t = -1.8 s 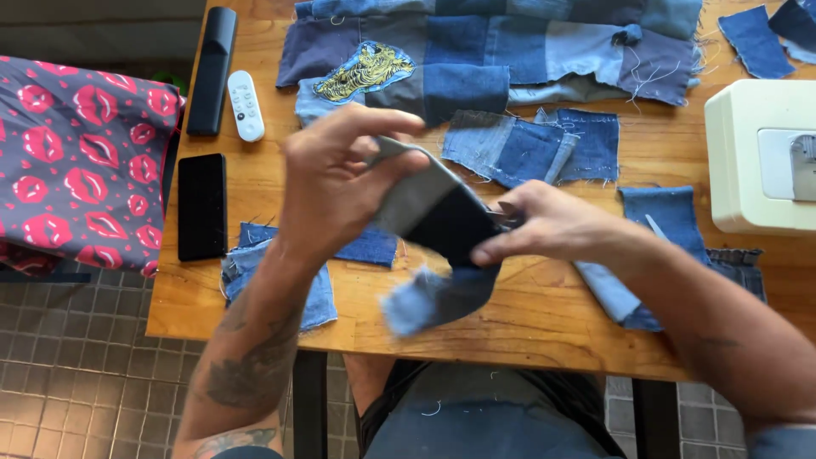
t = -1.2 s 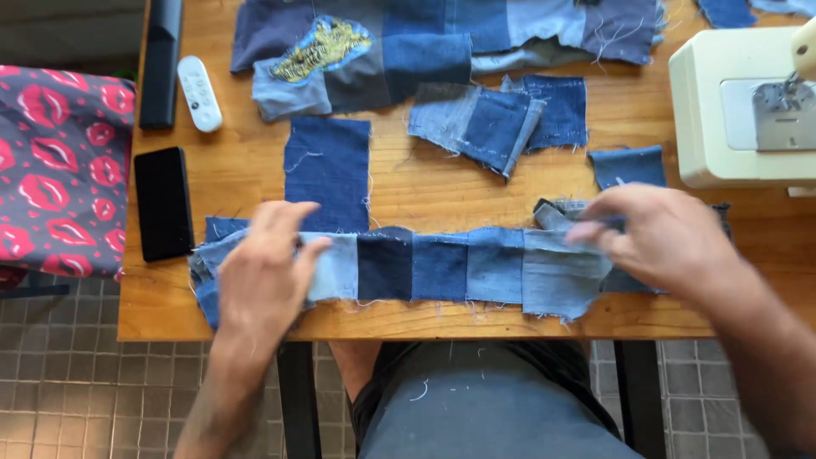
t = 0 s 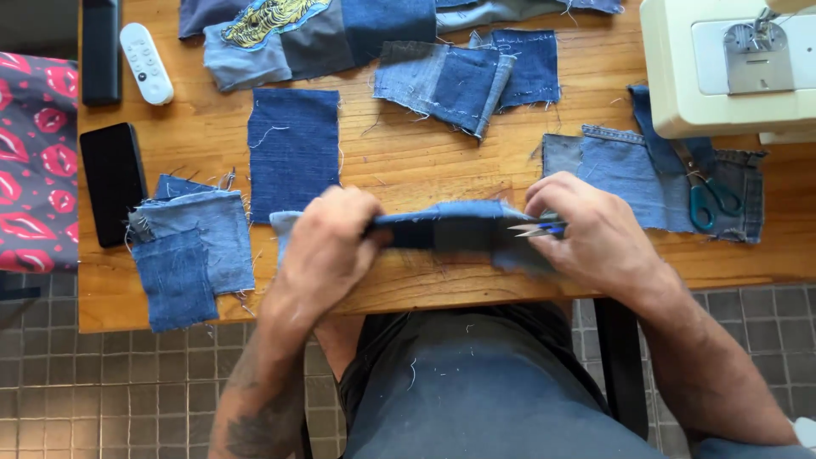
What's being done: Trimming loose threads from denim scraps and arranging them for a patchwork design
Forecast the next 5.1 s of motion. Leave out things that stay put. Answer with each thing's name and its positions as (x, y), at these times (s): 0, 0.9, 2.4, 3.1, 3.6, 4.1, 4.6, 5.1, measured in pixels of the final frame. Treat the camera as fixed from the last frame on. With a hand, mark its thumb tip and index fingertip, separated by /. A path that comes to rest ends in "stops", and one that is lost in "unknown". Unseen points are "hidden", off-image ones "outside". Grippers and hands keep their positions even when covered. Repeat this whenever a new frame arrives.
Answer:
denim patchwork strip: (421, 232) (380, 263) (477, 264) (471, 239) (458, 231) (498, 190) (481, 172) (472, 186)
small light blue denim square: (523, 249) (514, 252) (476, 292) (443, 315) (440, 276) (450, 201) (442, 198) (432, 208)
blue thread snips: (541, 228) hidden hidden (460, 231) (460, 233) (457, 110) (455, 121) (450, 141)
left hand: (388, 240)/(380, 221) (469, 275)/(462, 271) (473, 268)/(474, 216) (442, 292)/(429, 279) (432, 275)/(433, 233) (437, 186)/(452, 141) (430, 184)/(444, 149) (428, 191)/(443, 156)
right hand: (526, 235)/(530, 215) (514, 242)/(513, 228) (461, 267)/(468, 266) (467, 181)/(442, 193) (477, 244)/(462, 204) (470, 125)/(469, 95) (471, 122)/(464, 108) (459, 152)/(434, 143)

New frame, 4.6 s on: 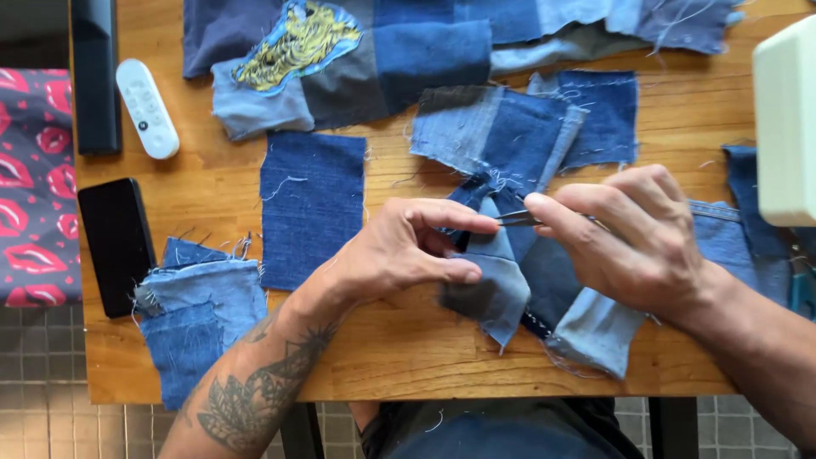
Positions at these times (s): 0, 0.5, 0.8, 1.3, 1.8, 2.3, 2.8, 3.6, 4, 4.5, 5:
denim patchwork strip: (542, 268) (530, 284) (527, 287) (532, 303) (537, 303) (538, 306) (535, 308) (535, 312) (533, 302) stops
small light blue denim square: (491, 293) (479, 304) (478, 308) (475, 314) stops
blue thread snips: (518, 218) (510, 242) hidden hidden hidden hidden hidden hidden hidden hidden hidden
left hand: (478, 278)/(494, 230) (474, 284)/(493, 238) (474, 287)/(496, 240) (471, 288)/(498, 245) (473, 297)/(500, 252) (472, 299)/(500, 251) (472, 299)/(504, 252) (470, 300)/(502, 256) (473, 300)/(501, 260) (472, 301)/(503, 246) (473, 301)/(505, 246)
right hand: (539, 223)/(531, 204) (522, 259)/(489, 238) (512, 260)/(483, 242) (503, 268)/(483, 247) (510, 262)/(489, 247) (506, 266)/(488, 254) (505, 271)/(483, 256) (502, 275)/(482, 254) (510, 255)/(486, 245) (508, 263)/(488, 251) (512, 264)/(488, 255)

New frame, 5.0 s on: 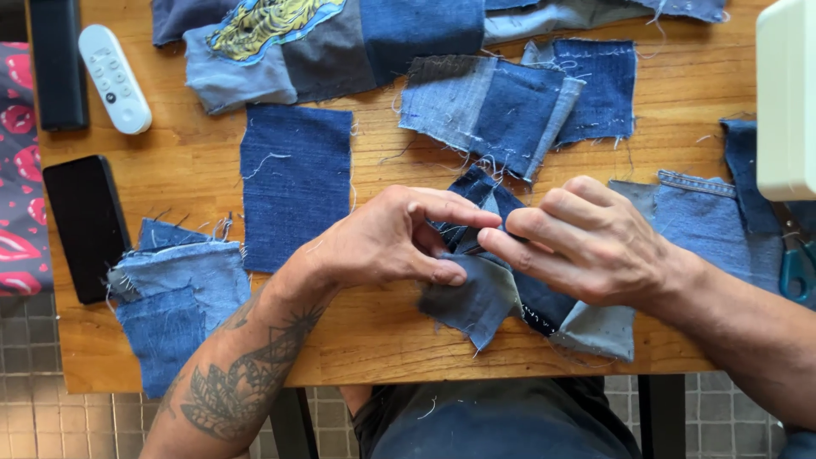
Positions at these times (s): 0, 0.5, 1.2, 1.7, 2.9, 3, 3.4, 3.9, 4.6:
denim patchwork strip: (535, 283) (534, 279) (535, 279) (535, 282) (533, 273) (534, 272) (534, 272) (528, 221) (515, 204)
small light blue denim square: (471, 298) (469, 295) (470, 296) (468, 297) (468, 292) (468, 291) (466, 291) (469, 263) (462, 259)
blue thread snips: hidden hidden (527, 233) hidden (512, 238) (514, 238) (515, 246) (516, 256) (508, 327)
left hand: (468, 282)/(500, 225) (466, 281)/(498, 224) (464, 284)/(499, 221) (463, 285)/(498, 222) (456, 291)/(499, 198) (458, 291)/(501, 199) (456, 291)/(502, 202) (461, 268)/(487, 157) (472, 238)/(482, 213)
right hand: (508, 242)/(484, 233) (518, 236)/(482, 227) (527, 230)/(493, 229) (514, 237)/(484, 233) (534, 234)/(498, 225) (532, 234)/(499, 225) (532, 231)/(497, 225) (501, 285)/(523, 192) (502, 284)/(478, 260)

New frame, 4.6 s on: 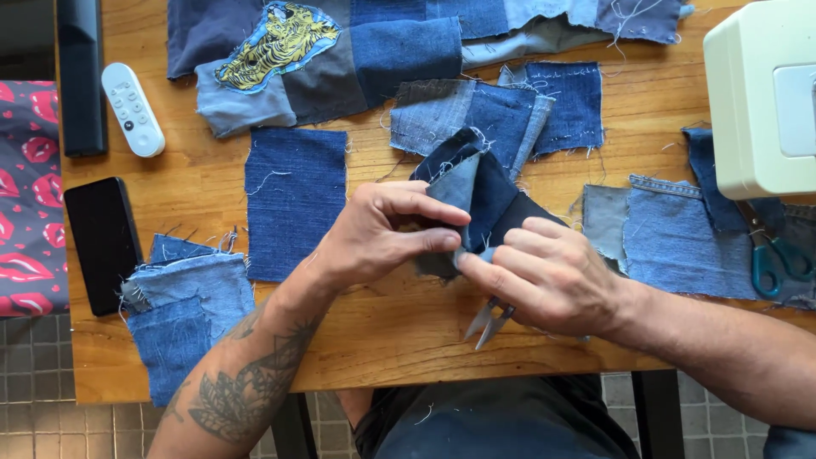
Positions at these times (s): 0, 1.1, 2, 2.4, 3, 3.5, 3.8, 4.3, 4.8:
denim patchwork strip: (495, 207) (493, 244) (499, 248) (502, 251) stops
small light blue denim square: (449, 259) (441, 271) (446, 271) (447, 271) (443, 274) (443, 276) stops
blue thread snips: (492, 319) (465, 220) (471, 222) (470, 227) (470, 230) stops
left hand: (458, 239)/(467, 217) (454, 261)/(467, 203) (453, 266)/(469, 196) (452, 269)/(468, 201) (449, 271)/(469, 195) (448, 276)/(471, 197) stops
right hand: (485, 278)/(463, 258) (481, 234)/(480, 202) (487, 229)/(481, 205) (483, 232)/(476, 210) (489, 233)/(477, 211) (487, 237)/(475, 212) (497, 218)/(481, 209) (495, 223)/(480, 217) (493, 224)/(477, 216)

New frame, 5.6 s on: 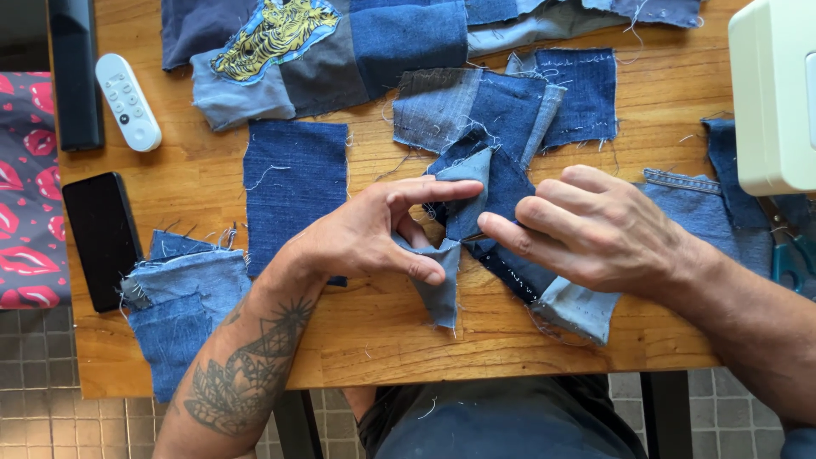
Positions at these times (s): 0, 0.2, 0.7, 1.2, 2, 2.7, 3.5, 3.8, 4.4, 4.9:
denim patchwork strip: (513, 252) (512, 255) (513, 254) (512, 254) (510, 252) (510, 255) (506, 256) (505, 211) (514, 218) (514, 218)
small light blue denim square: (436, 280) (435, 281) (433, 281) (433, 280) (432, 280) (432, 283) (427, 289) (427, 294) (450, 266) (422, 327)
blue thread snips: (477, 237) (476, 238) (478, 237) (476, 236) (476, 233) (475, 238) (470, 243) (483, 239) (521, 233) (477, 268)
left hand: (445, 285)/(481, 188) (443, 287)/(482, 189) (442, 289)/(482, 182) (441, 292)/(478, 175) (441, 295)/(472, 168) (439, 300)/(473, 169) (439, 308)/(478, 175) (437, 303)/(464, 154) (463, 275)/(469, 227) (409, 304)/(392, 282)
right hand: (506, 224)/(488, 215) (500, 229)/(484, 217) (504, 224)/(488, 215) (506, 224)/(485, 216) (509, 217)/(483, 211) (496, 225)/(483, 216) (496, 236)/(474, 223) (501, 255)/(488, 211) (487, 255)/(495, 250) (482, 283)/(485, 246)

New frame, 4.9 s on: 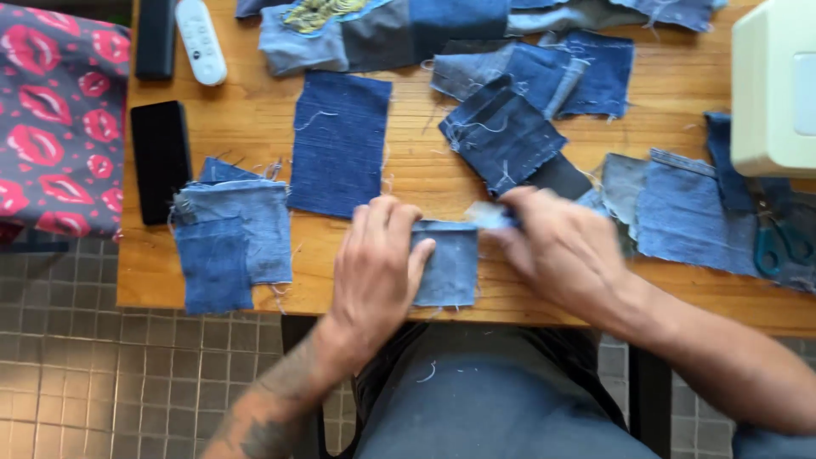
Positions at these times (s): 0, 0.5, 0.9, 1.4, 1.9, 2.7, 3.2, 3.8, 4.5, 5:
small light blue denim square: (440, 263) (437, 260) (436, 263) (438, 264) (439, 264) (438, 260) (475, 368) (480, 348) (488, 335) (474, 332)
blue thread snips: (495, 217) (570, 173) stops
left hand: (430, 243)/(420, 217) (481, 373)/(483, 275) (467, 371)/(467, 280) (471, 357)/(448, 259) (469, 351)/(458, 264) (473, 347)/(461, 265) (463, 338)/(475, 327) (479, 335)/(481, 318) (478, 325)/(485, 331) (446, 305)/(451, 312)
right hand: (497, 232)/(503, 201) (464, 265)/(464, 255) (458, 245)/(463, 250) (464, 305)/(468, 301) (489, 311)/(495, 312) (498, 296)/(507, 303) (498, 331)/(492, 284) (487, 336)/(490, 321) (534, 306)/(537, 309) (528, 295)/(514, 251)

